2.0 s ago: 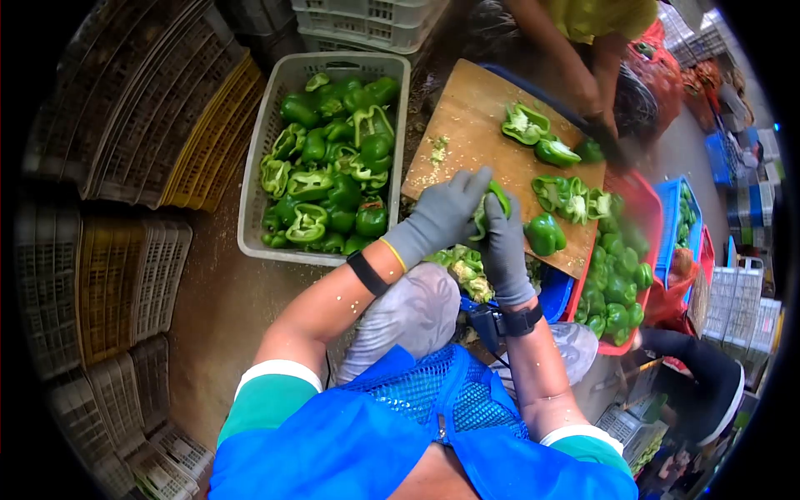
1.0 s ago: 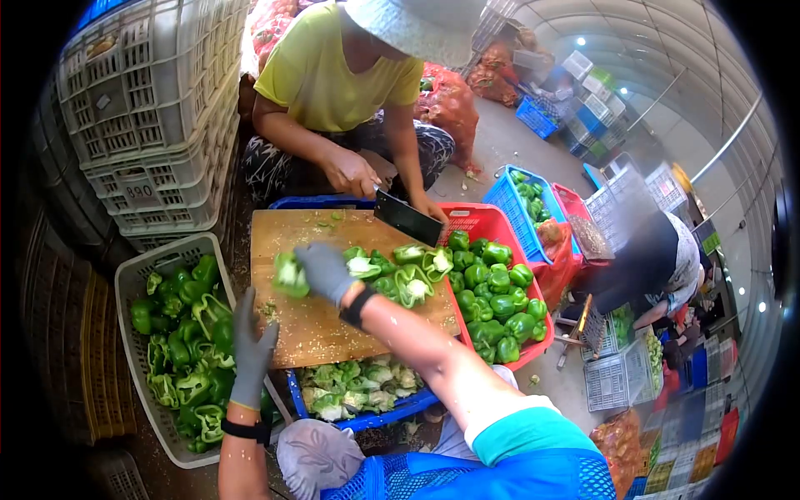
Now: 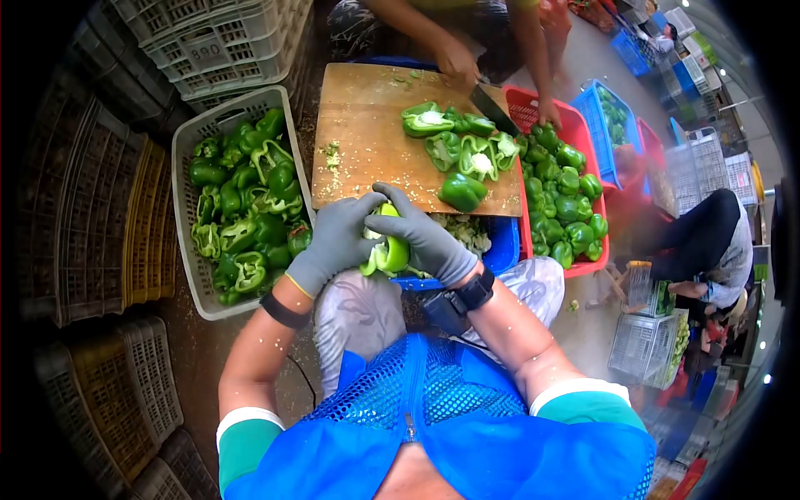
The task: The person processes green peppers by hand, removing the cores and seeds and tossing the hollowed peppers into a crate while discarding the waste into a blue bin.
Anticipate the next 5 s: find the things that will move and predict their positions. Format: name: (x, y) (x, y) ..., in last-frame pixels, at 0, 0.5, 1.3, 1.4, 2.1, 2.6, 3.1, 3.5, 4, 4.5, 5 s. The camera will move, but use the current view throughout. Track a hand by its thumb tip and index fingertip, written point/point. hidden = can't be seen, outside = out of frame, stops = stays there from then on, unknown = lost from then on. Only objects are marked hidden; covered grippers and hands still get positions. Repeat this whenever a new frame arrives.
green pepper half: (389, 244) (386, 162) hidden hidden hidden hidden hidden hidden hidden hidden hidden
green pepper half: (444, 150) (421, 162) (381, 186) (382, 192) (253, 165) hidden hidden hidden hidden hidden hidden
green pepper half: (428, 120) (428, 120) (428, 120) (428, 120) (428, 120) (371, 193) (383, 205) (365, 215) hidden hidden hidden
green pepper half: (461, 191) (461, 191) (461, 191) (461, 191) (461, 191) (461, 191) (461, 191) (461, 191) (455, 199) (495, 249) (467, 281)
left hand: (381, 238)/(385, 197) (370, 220)/(367, 201) (382, 206)/(368, 160) (386, 218)/(371, 175) (238, 173)/(241, 157) (356, 185)/(353, 172) (384, 201)/(386, 192) (358, 213)/(364, 201) (298, 217)/(277, 181) (490, 291)/(511, 269) (465, 280)/(447, 258)
right hand: (373, 222)/(368, 195) (436, 138)/(410, 136) (391, 188)/(384, 167) (389, 194)/(389, 169) (412, 223)/(390, 197) (373, 193)/(359, 182) (385, 213)/(386, 186) (385, 216)/(391, 200) (464, 218)/(474, 192) (523, 254)/(497, 230) (490, 304)/(481, 258)

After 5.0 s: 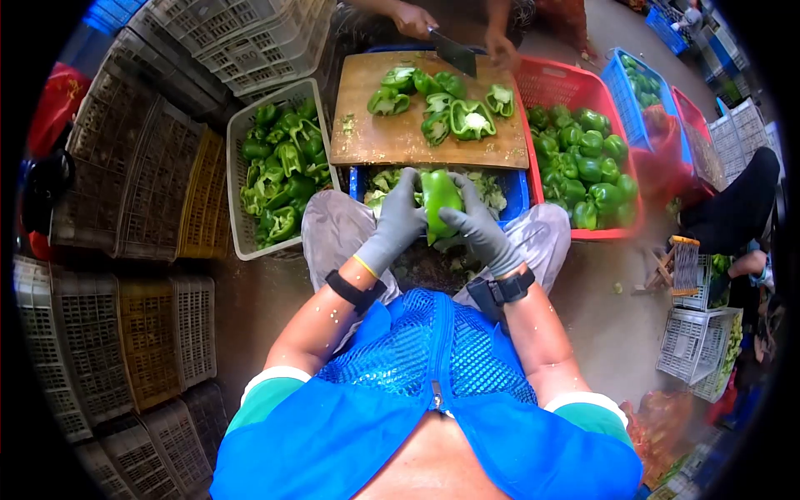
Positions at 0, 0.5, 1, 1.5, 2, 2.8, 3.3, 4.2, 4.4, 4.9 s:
green pepper half: (439, 204) (462, 216) (413, 165) (357, 103) hidden hidden hidden hidden hidden hidden
green pepper half: (471, 119) (471, 119) (471, 119) (470, 119) (469, 119) (284, 157) hidden hidden hidden hidden
green pepper half: (435, 129) (435, 129) (435, 129) (435, 129) (435, 129) (435, 129) (407, 151) hidden hidden hidden
green pepper half: (388, 102) (388, 102) (388, 102) (388, 102) (388, 102) (388, 102) (388, 102) (388, 102) (380, 100) (346, 138)
left hand: (439, 204)/(420, 184) (407, 207)/(402, 202) (410, 172)/(401, 152) (385, 155)/(385, 152) (412, 161)/(414, 160) (257, 140)/(269, 139) (374, 138)/(388, 140) (275, 157)/(247, 148) (306, 149)/(306, 143) (333, 123)/(350, 118)
right hand: (442, 209)/(446, 178) (482, 212)/(456, 190) (410, 173)/(411, 162) (357, 103)/(361, 88) (473, 140)/(471, 120) (428, 175)/(446, 160) (386, 159)/(390, 148) (396, 142)/(400, 120) (396, 99)/(397, 92) (366, 138)/(351, 118)

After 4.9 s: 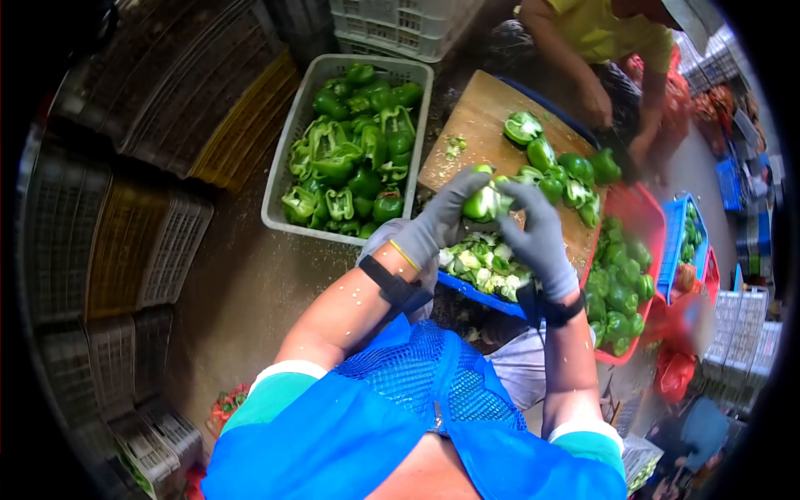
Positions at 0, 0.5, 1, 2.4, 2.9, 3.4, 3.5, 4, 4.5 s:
green pepper half: (485, 200) (480, 222) hidden hidden hidden hidden hidden hidden hidden
green pepper half: hidden (580, 194) (580, 194) (523, 215) (499, 214) (515, 220) (526, 196) hidden hidden
green pepper half: hidden (501, 143) (501, 143) (501, 143) (501, 143) (501, 143) (501, 143) (478, 146) (464, 208)
left hand: (481, 175)/(493, 175) (500, 204)/(491, 203) (427, 135)/(423, 134) (438, 145)/(433, 138) (490, 221)/(501, 188) (447, 169)/(458, 165) (444, 183)/(453, 173) (450, 154)/(451, 166) (459, 171)/(465, 186)
right hand: (505, 214)/(502, 184) (472, 248)/(481, 235) (505, 181)/(522, 172) (514, 222)/(536, 200) (503, 211)/(505, 201) (536, 210)/(515, 200) (545, 178)/(525, 178) (482, 160)/(480, 140) (472, 191)/(472, 198)

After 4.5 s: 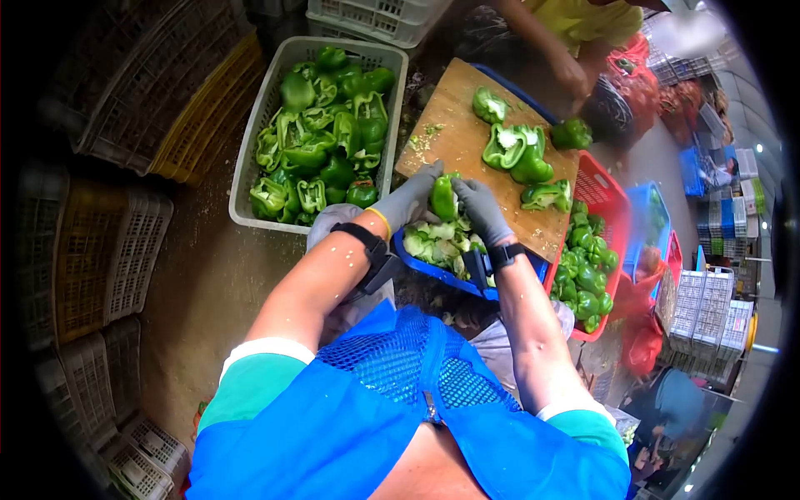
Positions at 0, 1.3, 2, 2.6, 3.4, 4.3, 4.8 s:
green pepper half: (504, 146) (486, 157) (437, 220) (262, 111) stops
green pepper half: (546, 195) (546, 195) (546, 195) (491, 196) (418, 174) hidden hidden
green pepper half: hidden hidden hidden (523, 156) (523, 156) (461, 233) hidden
green pepper half: hidden hidden (554, 175) (554, 175) (554, 175) (554, 175) (503, 135)
left hand: (441, 159)/(444, 174) (475, 222)/(461, 176) (430, 182)/(436, 190) (446, 182)/(428, 145) (399, 153)/(416, 152) (470, 202)/(473, 204) (375, 83)/(376, 88)
right hand: (453, 180)/(451, 187) (488, 172)/(485, 172) (452, 269)/(469, 245) (503, 194)/(515, 179) (457, 256)/(464, 239) (462, 274)/(452, 242) (483, 161)/(493, 149)

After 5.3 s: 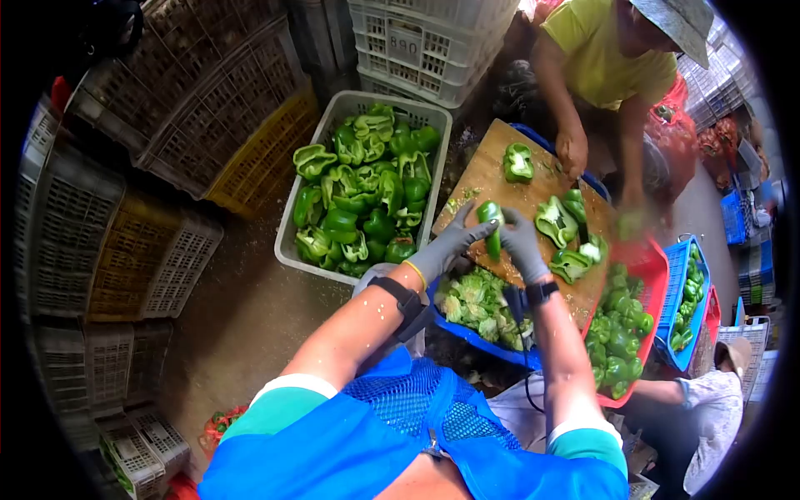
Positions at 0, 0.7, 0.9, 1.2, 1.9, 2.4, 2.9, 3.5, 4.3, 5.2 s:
green pepper half: (490, 227) (484, 241) (444, 193) hidden hidden hidden hidden hidden hidden hidden
green pepper half: (555, 221) (555, 221) (555, 221) (555, 221) (480, 245) hidden hidden hidden hidden hidden
green pepper half: (570, 264) (570, 264) (570, 264) (570, 264) (570, 264) (570, 264) (570, 264) (546, 282) (348, 219) hidden
green pepper half: hidden (574, 246) (574, 246) (574, 246) (574, 246) (574, 246) (574, 246) (574, 246) (561, 255) (449, 218)
pale pepper core: hidden (517, 271) (534, 256) hidden hidden hidden hidden hidden hidden hidden
left hand: (489, 228)/(472, 206) (466, 238)/(482, 219) (436, 191)/(441, 181) (401, 147)/(408, 147) (488, 233)/(491, 216) (423, 174)/(417, 172) (467, 194)/(462, 188) (549, 300)/(556, 274) (341, 242)/(345, 209) (468, 236)/(456, 209)
right hand: (489, 228)/(496, 208) (530, 272)/(524, 274) (545, 267)/(538, 262) (531, 242)/(533, 240) (468, 262)/(485, 252) (469, 326)/(481, 302) (508, 310)/(523, 305) (537, 278)/(556, 267) (561, 248)/(576, 252) (478, 256)/(503, 243)

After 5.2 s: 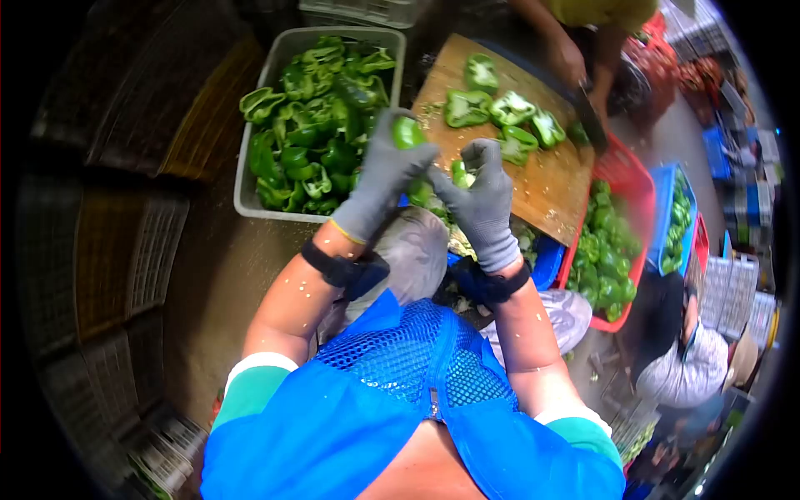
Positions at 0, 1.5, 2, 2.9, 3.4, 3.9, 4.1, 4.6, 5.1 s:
green pepper half: (516, 144) (356, 119) hidden hidden hidden hidden hidden hidden hidden
green pepper half: (468, 107) (468, 107) (442, 96) hidden hidden hidden hidden hidden hidden
green pepper half: (511, 109) (511, 109) (511, 109) (496, 111) (449, 145) hidden hidden hidden hidden
green pepper half: (481, 72) (481, 72) (481, 72) (481, 72) (481, 72) (481, 72) (481, 72) (474, 76) (433, 117)
left hand: (431, 147)/(415, 120) (375, 110)/(365, 109) (372, 180)/(375, 161) (375, 194)/(373, 169) (441, 138)/(446, 114) (375, 84)/(367, 56) (367, 122)/(363, 96) (354, 85)/(363, 59) (450, 98)/(452, 99)
right hand: (445, 168)/(473, 151) (398, 202)/(414, 201) (422, 108)/(439, 95) (501, 102)/(516, 92) (440, 132)/(447, 113) (493, 163)/(494, 154) (487, 80)/(494, 67) (478, 90)/(476, 73) (435, 135)/(438, 110)

